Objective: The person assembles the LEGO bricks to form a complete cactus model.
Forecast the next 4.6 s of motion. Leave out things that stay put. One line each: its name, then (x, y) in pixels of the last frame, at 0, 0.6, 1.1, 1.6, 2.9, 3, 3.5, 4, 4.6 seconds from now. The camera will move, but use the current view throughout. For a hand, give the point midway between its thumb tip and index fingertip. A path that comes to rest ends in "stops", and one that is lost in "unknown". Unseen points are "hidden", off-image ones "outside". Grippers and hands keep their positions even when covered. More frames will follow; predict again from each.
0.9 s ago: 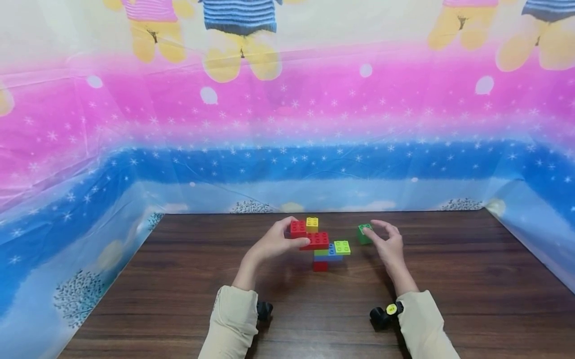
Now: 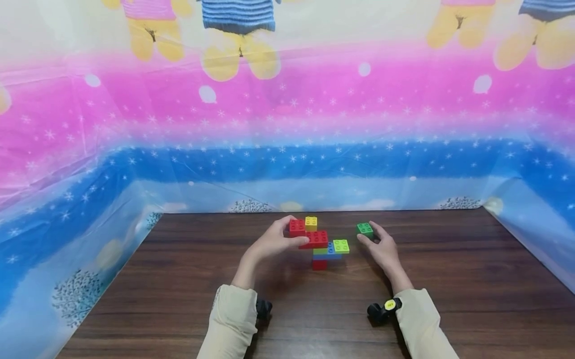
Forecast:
green square LEGO brick: (365, 231) (363, 233) (363, 233) (365, 233) (356, 232) (356, 232) (354, 234) stops
right hand: (357, 226) (354, 228) (355, 230) (358, 227) (346, 227) (346, 227) (343, 230) (342, 232) (341, 234)

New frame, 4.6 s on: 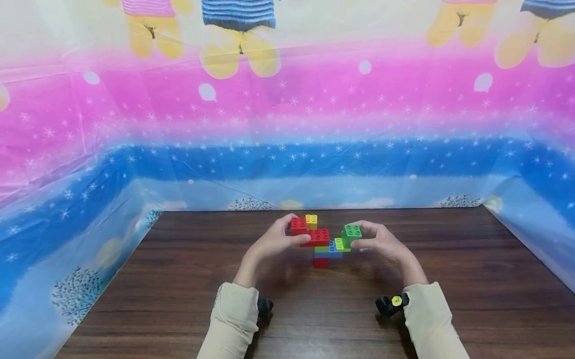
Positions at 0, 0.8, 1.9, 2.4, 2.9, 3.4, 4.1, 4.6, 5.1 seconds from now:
left hand: (302, 229) (301, 229) (300, 230) (300, 230) (300, 230) (300, 230) (296, 230) (283, 230) (269, 224)

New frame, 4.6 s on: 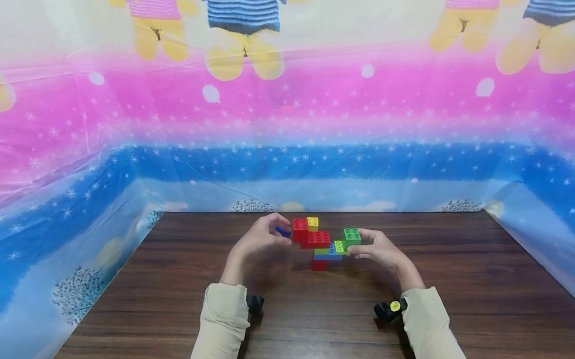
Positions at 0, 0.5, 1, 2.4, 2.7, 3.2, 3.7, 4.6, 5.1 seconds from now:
dark blue square LEGO brick: (283, 232) (283, 232) (283, 232) (285, 234) (285, 233) (286, 223) (292, 210) (306, 208) (314, 214)
left hand: (285, 232) (271, 226) (274, 223) (280, 231) (281, 230) (281, 223) (286, 209) (300, 207) (307, 212)

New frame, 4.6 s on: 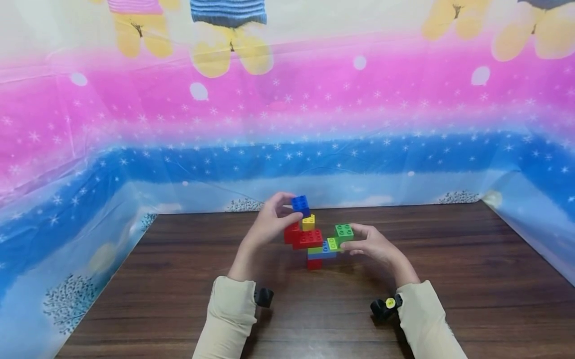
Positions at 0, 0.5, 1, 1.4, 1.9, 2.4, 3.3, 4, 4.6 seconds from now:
dark blue square LEGO brick: (301, 206) (310, 212) (313, 224) (313, 227) stops
left hand: (295, 205) (303, 210) (307, 221) (306, 223) stops

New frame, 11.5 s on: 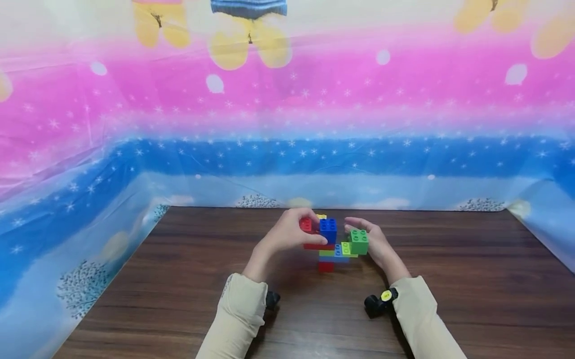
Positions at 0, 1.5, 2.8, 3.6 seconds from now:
yellow square LEGO brick: (322, 216) (319, 219) (337, 219) (355, 218)
left hand: (316, 229) (305, 234) stops
right hand: (338, 220) (318, 216) (329, 216) (346, 212)

